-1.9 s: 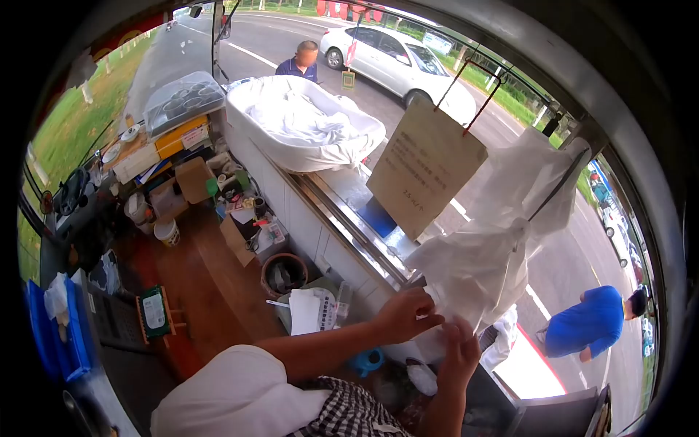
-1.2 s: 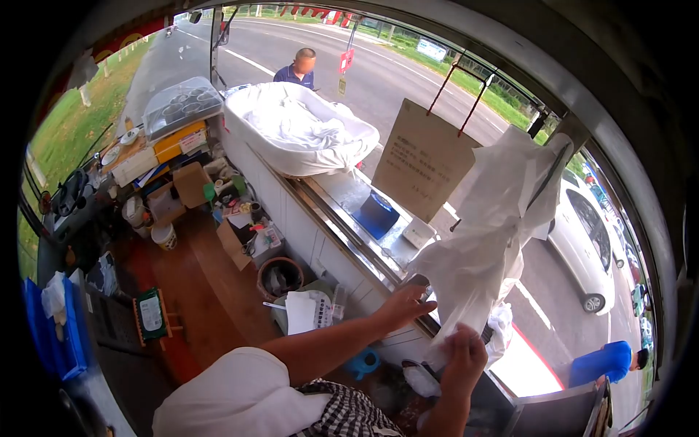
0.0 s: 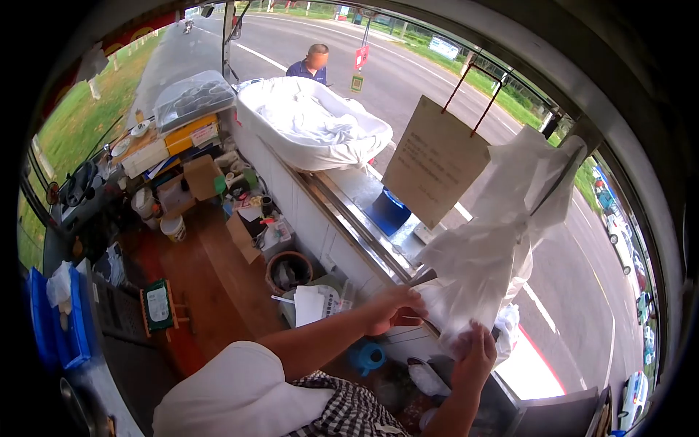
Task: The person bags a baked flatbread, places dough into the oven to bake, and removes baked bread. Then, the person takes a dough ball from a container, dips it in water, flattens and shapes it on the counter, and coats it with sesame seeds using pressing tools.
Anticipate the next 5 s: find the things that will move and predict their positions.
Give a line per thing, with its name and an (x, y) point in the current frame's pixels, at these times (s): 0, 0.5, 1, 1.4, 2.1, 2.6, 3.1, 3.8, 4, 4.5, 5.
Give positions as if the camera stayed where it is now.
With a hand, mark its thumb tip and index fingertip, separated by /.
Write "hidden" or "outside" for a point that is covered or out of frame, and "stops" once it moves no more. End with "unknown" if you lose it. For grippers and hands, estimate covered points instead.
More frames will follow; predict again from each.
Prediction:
clear plastic bag: (461, 306) (454, 291) (455, 298) (454, 299) (453, 300) (457, 297) (461, 295) (455, 292) (455, 292) (431, 305) (347, 315)
left hand: (418, 294)/(419, 298) (405, 288)/(406, 290) (406, 293)/(403, 297) (402, 289)/(402, 291) (399, 292)/(400, 290) (406, 288)/(413, 285) (412, 285)/(418, 284) (401, 276)/(405, 278) (404, 278)/(408, 280) (385, 288)/(388, 290) (302, 299)/(331, 286)
right hand: (480, 328)/(471, 325) (483, 321)/(472, 321) (476, 327)/(467, 330) (473, 329)/(466, 329) (465, 334)/(459, 334) (469, 332)/(462, 332) (471, 331)/(461, 331) (472, 325)/(462, 329) (469, 324)/(460, 327) (446, 336)/(439, 335) (421, 344)/(416, 336)

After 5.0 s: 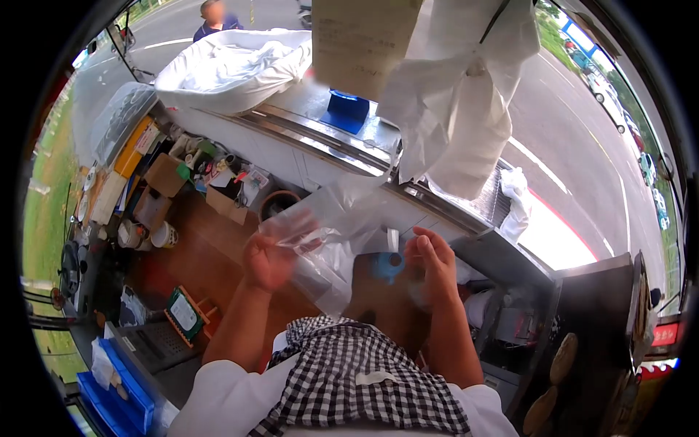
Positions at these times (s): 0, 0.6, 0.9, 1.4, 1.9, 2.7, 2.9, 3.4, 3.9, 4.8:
clear plastic bag: (322, 235) (292, 299) (301, 296) (278, 265) (271, 257) (330, 269) (347, 254) (376, 256) (414, 299) (537, 355)
left hand: (267, 238)/(292, 210) (236, 290)/(266, 261) (243, 278)/(273, 255) (224, 238)/(255, 219) (229, 220)/(261, 204) (335, 245)/(339, 250) (327, 231)/(333, 236) (354, 214)/(352, 221) (378, 267)/(378, 257) (520, 320)/(512, 320)
right hand: (420, 237)/(413, 229) (350, 276)/(343, 280) (360, 262)/(351, 261) (338, 244)/(331, 237) (314, 269)/(311, 260) (328, 259)/(340, 241) (364, 253)/(377, 239) (394, 274)/(435, 244) (444, 297)/(439, 292) (529, 371)/(534, 338)

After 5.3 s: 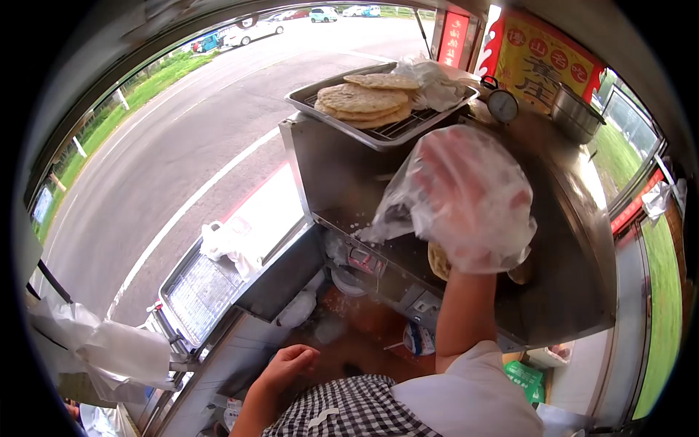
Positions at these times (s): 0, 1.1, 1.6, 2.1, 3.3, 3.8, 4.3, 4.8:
clear plastic bag: (461, 199) (425, 43) (298, 231) (199, 385) outside outside hidden hidden
baked flatbread: (381, 81) (376, 54) (233, 334) outside outside outside hidden hidden
left hand: (309, 351)/(317, 355) (264, 375)/(265, 377) (169, 341)/(171, 332) (157, 421)/(159, 408) outside unknown
right hand: (495, 188)/(461, 133) (410, 49)/(407, 42) (262, 272)/(244, 225) (194, 415)/(181, 402) outside outside outside unknown

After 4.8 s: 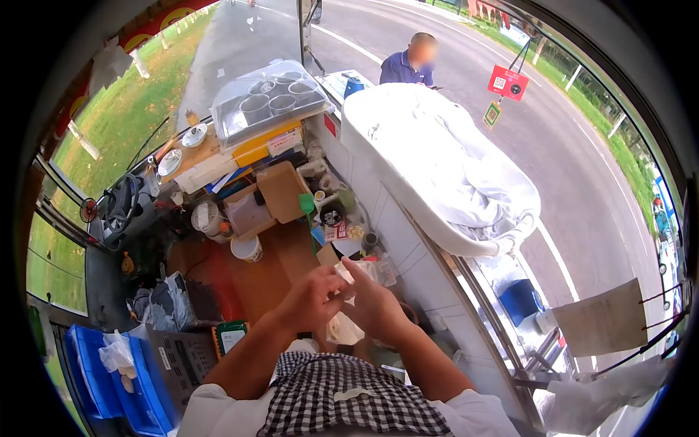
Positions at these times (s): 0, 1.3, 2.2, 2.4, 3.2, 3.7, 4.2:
clear plastic bag: (344, 311) (407, 112) (441, 110) stops
baked flatbread: (344, 327) (402, 116) (438, 113) stops
left hand: (343, 298)/(345, 295) (243, 258)/(243, 260) (249, 270)/(247, 274) (251, 260)/(251, 262) (269, 235)/(268, 236) (346, 271)/(348, 266) (358, 298)/(361, 293)
right hand: (342, 307)/(345, 260) (414, 75)/(418, 85) (458, 91)/(462, 95) (464, 98)/(464, 101) (416, 280)/(415, 280) (414, 385)/(411, 385) (375, 421)/(371, 419)

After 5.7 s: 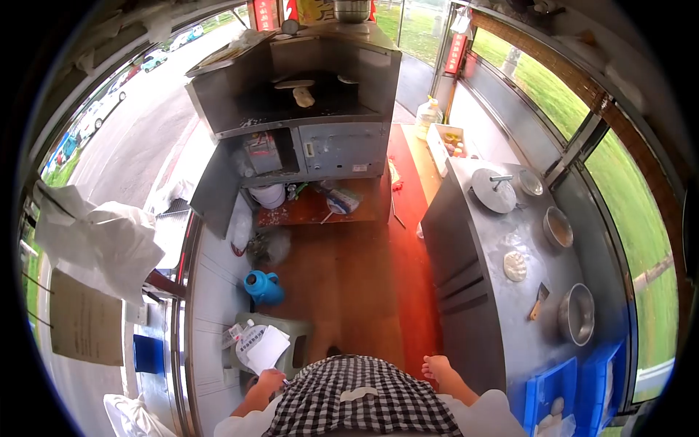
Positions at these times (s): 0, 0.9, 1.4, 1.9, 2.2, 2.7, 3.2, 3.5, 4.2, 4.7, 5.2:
left hand: (284, 376)/(284, 378) (345, 290)/(343, 292) (360, 262)/(357, 265) (419, 234)/(417, 234) (473, 247)/(471, 246) (509, 249)/(506, 247) (511, 240)/(508, 239) (520, 245)/(517, 244) (516, 243)/(513, 242) (534, 247)/(533, 246) (537, 240)/(537, 235)
right hand: (425, 356)/(424, 360) (454, 336)/(450, 341) (453, 331)/(447, 335) (493, 323)/(489, 325) (535, 325)/(532, 326) (564, 310)/(561, 311) (582, 298)/(579, 300) (581, 305)/(579, 309) (585, 280)/(583, 283) (571, 313)/(570, 319) (558, 279)/(563, 277)

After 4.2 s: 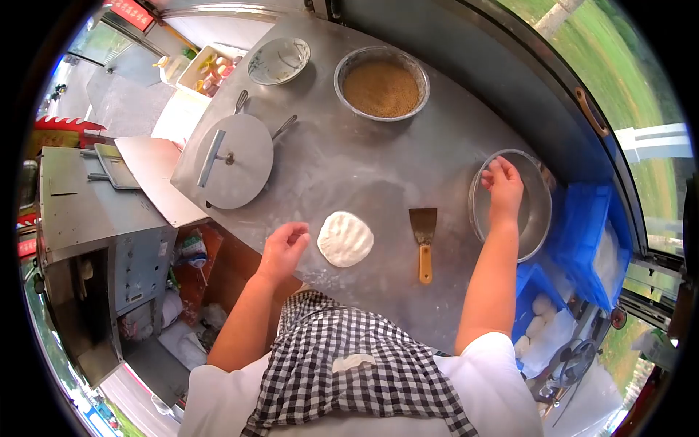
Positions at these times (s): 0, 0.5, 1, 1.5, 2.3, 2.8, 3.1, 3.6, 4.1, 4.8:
scraper with wooden handle: (424, 243) (424, 243) (421, 229) (453, 255) (459, 265) stops
left hand: (306, 237)/(305, 228) (338, 217)/(338, 208) (341, 180)/(336, 166) (336, 169)/(332, 153) (369, 178)/(379, 155) (346, 146)/(364, 148) (333, 136)/(347, 138) (360, 160)/(363, 139) (375, 154)/(375, 139) (317, 208)/(339, 198)
right hand: (494, 162)/(495, 158) (501, 192)/(503, 193) (429, 214)/(439, 198) (452, 255)/(462, 242) (396, 189)/(407, 169) (405, 166)/(387, 161) (426, 154)/(413, 148) (417, 165)/(428, 153) (412, 163)/(416, 154) (360, 212)/(342, 208)

